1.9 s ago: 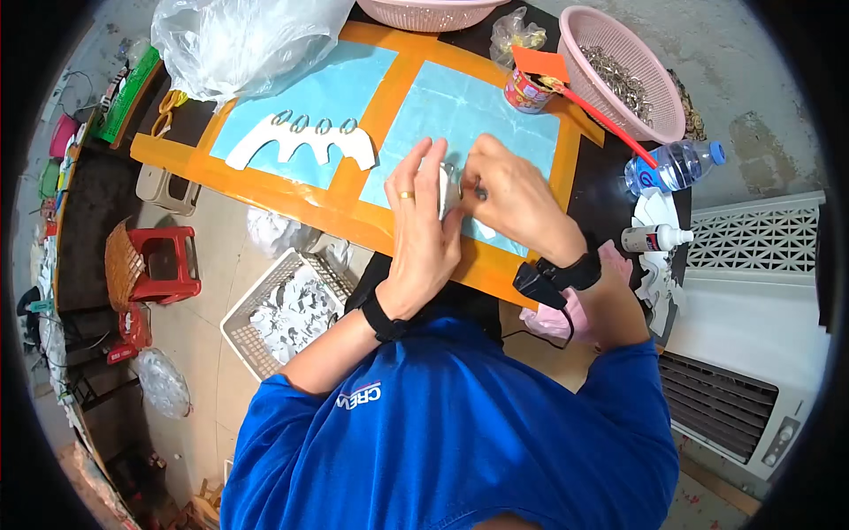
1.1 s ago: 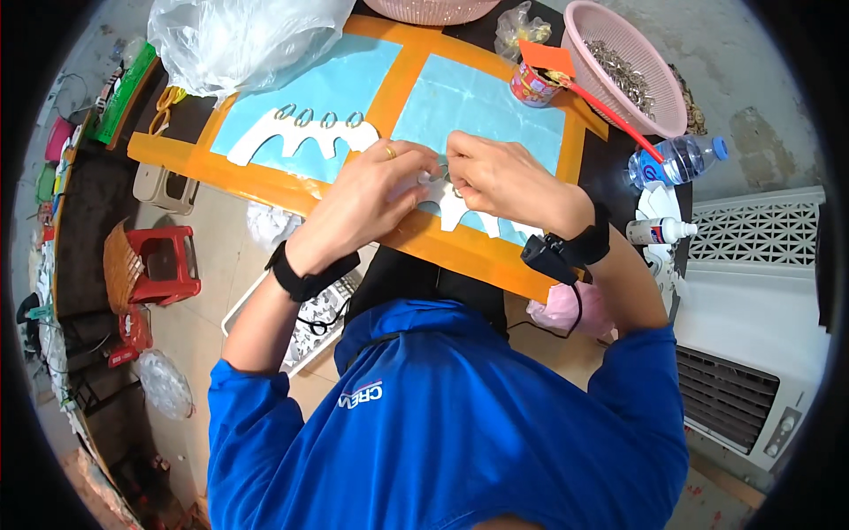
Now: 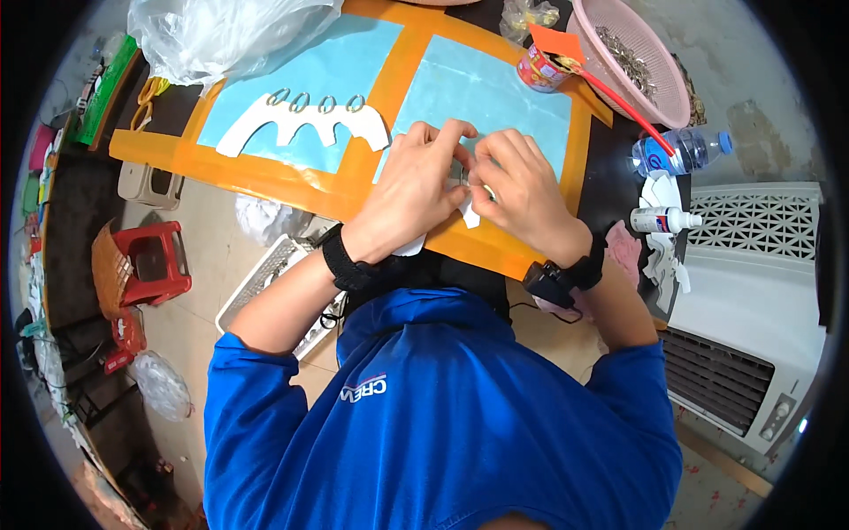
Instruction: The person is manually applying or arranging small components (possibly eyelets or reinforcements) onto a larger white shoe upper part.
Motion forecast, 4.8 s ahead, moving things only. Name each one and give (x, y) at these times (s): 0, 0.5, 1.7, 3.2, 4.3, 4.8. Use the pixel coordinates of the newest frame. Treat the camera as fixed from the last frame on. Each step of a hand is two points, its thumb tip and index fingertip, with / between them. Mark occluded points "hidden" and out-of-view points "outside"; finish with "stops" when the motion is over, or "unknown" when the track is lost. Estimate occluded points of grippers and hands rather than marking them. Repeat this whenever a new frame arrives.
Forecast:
left hand: (461, 191)/(474, 138) (455, 191)/(474, 155) (462, 192)/(477, 127) (454, 190)/(471, 170) (457, 194)/(469, 148) (459, 192)/(470, 141)
right hand: (478, 184)/(480, 175) (484, 200)/(490, 192) (483, 191)/(485, 163) (487, 213)/(483, 207) (485, 201)/(479, 190) (486, 207)/(484, 196)

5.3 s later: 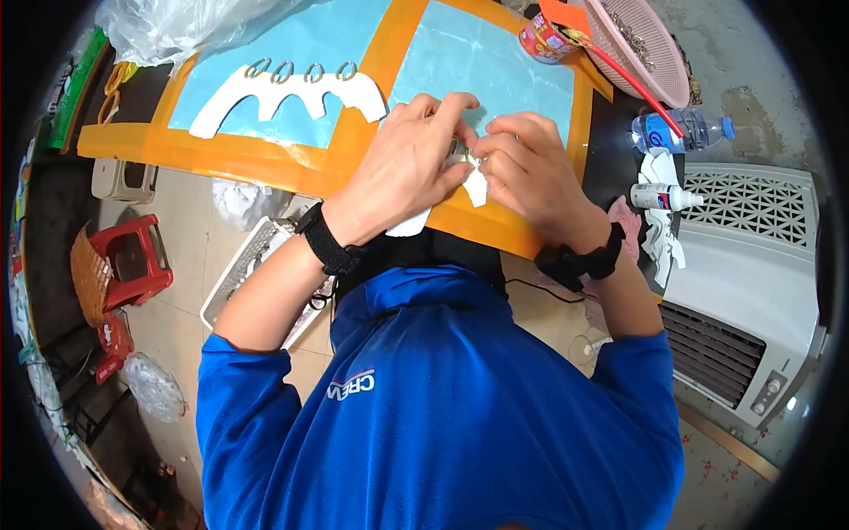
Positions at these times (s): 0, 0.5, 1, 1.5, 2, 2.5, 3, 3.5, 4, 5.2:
left hand: (460, 165)/(477, 107) (458, 167)/(479, 127) (460, 167)/(478, 145) (458, 171)/(473, 147) (458, 169)/(471, 155) (456, 171)/(468, 157) (458, 169)/(467, 157) (458, 169)/(459, 159) (452, 169)/(460, 154) (440, 188)/(473, 166)

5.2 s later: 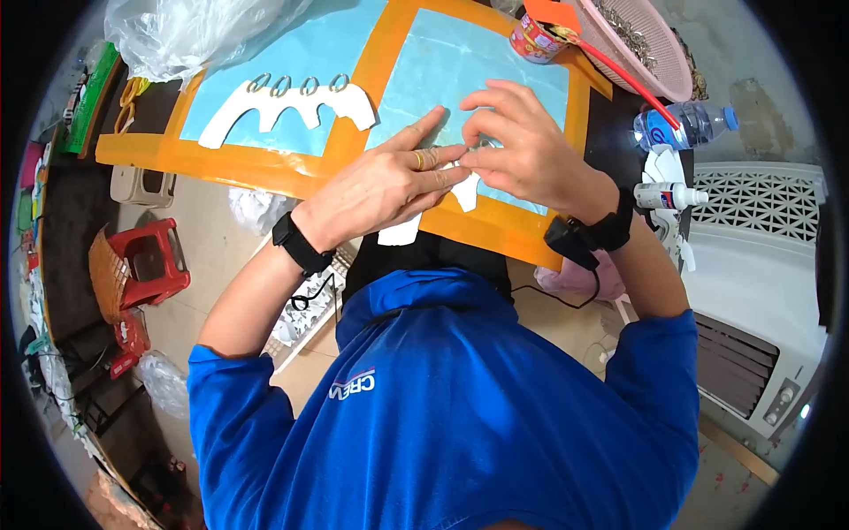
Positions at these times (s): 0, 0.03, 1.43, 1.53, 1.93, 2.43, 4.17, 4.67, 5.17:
left hand: (434, 191)/(466, 169) (434, 191)/(465, 169) (440, 194)/(465, 176) (440, 193)/(466, 176) (439, 189)/(465, 175) (438, 187)/(457, 175) (458, 169)/(482, 136) (462, 170)/(484, 142) (418, 147)/(462, 88)
right hand: (482, 165)/(482, 160) (482, 165)/(481, 160) (501, 148)/(496, 141) (510, 151)/(489, 135) (497, 172)/(479, 147) (490, 182)/(481, 161) (471, 180)/(482, 159) (467, 179)/(480, 165) (461, 181)/(467, 168)

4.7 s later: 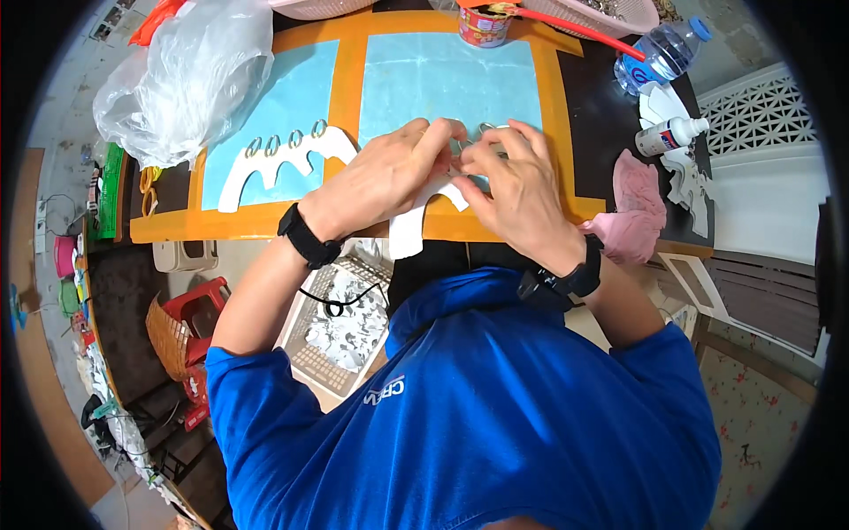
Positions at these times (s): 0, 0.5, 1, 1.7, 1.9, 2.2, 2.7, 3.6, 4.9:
left hand: (448, 174)/(458, 141) (400, 165)/(420, 99) (434, 173)/(445, 160) (442, 182)/(444, 163) (440, 189)/(448, 167) (437, 178)/(442, 162) (435, 169)/(466, 133) (423, 185)/(448, 167) (429, 175)/(442, 165)

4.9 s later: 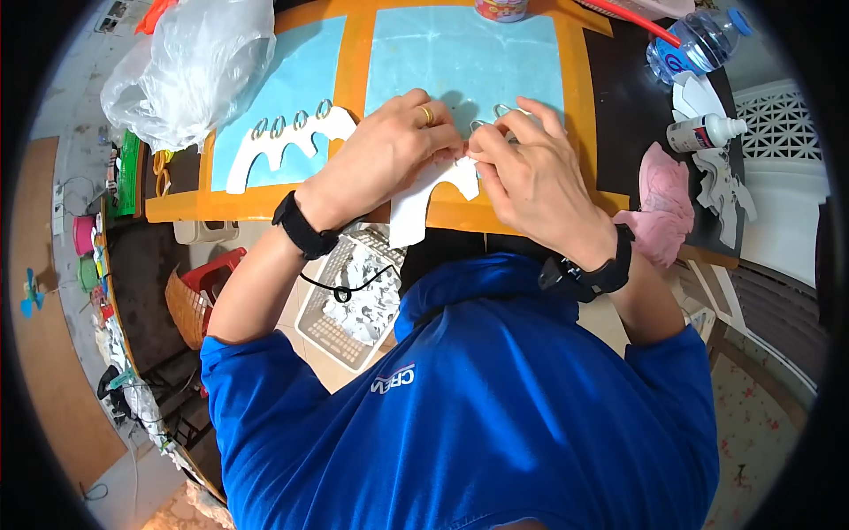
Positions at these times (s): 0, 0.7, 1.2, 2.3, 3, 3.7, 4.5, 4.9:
left hand: (440, 157)/(454, 148) (441, 161)/(456, 149) (439, 166)/(456, 149) (433, 188)/(447, 165) (443, 212)/(449, 163) (444, 213)/(449, 163) (433, 208)/(459, 167) (439, 207)/(461, 167)
right hand: (484, 159)/(483, 150) (485, 156)/(484, 147) (493, 155)/(485, 141) (491, 163)/(477, 141) (489, 165)/(478, 146) (489, 163)/(479, 146) (490, 150)/(480, 139) (511, 166)/(469, 152)

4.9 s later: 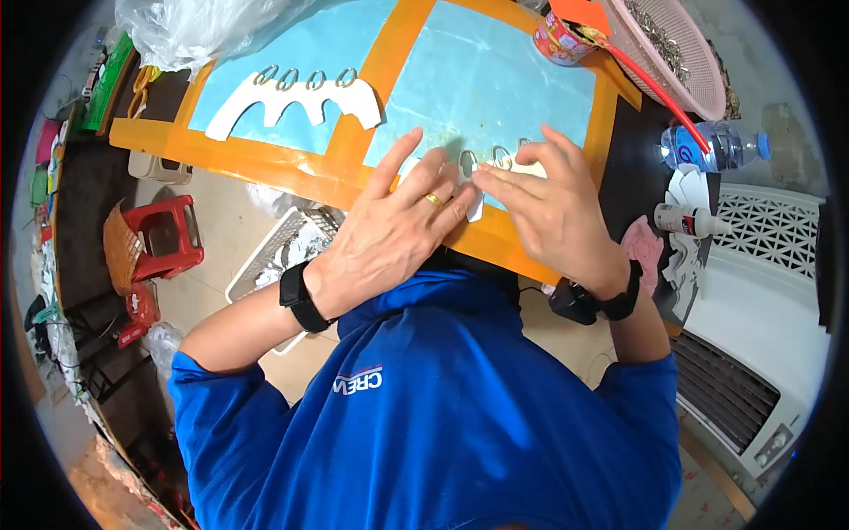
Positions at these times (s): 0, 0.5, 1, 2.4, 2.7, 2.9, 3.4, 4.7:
left hand: (431, 218)/(466, 186) (446, 230)/(474, 193) (448, 228)/(473, 195) (453, 227)/(468, 200) (450, 231)/(466, 199) (442, 236)/(472, 196) (427, 231)/(461, 178) (462, 229)/(484, 207)
right hand: (514, 199)/(481, 174) (512, 214)/(490, 186) (527, 205)/(498, 185) (474, 180)/(466, 130) (471, 180)/(458, 133) (472, 183)/(457, 135) (469, 192)/(468, 143) (520, 172)/(515, 131)

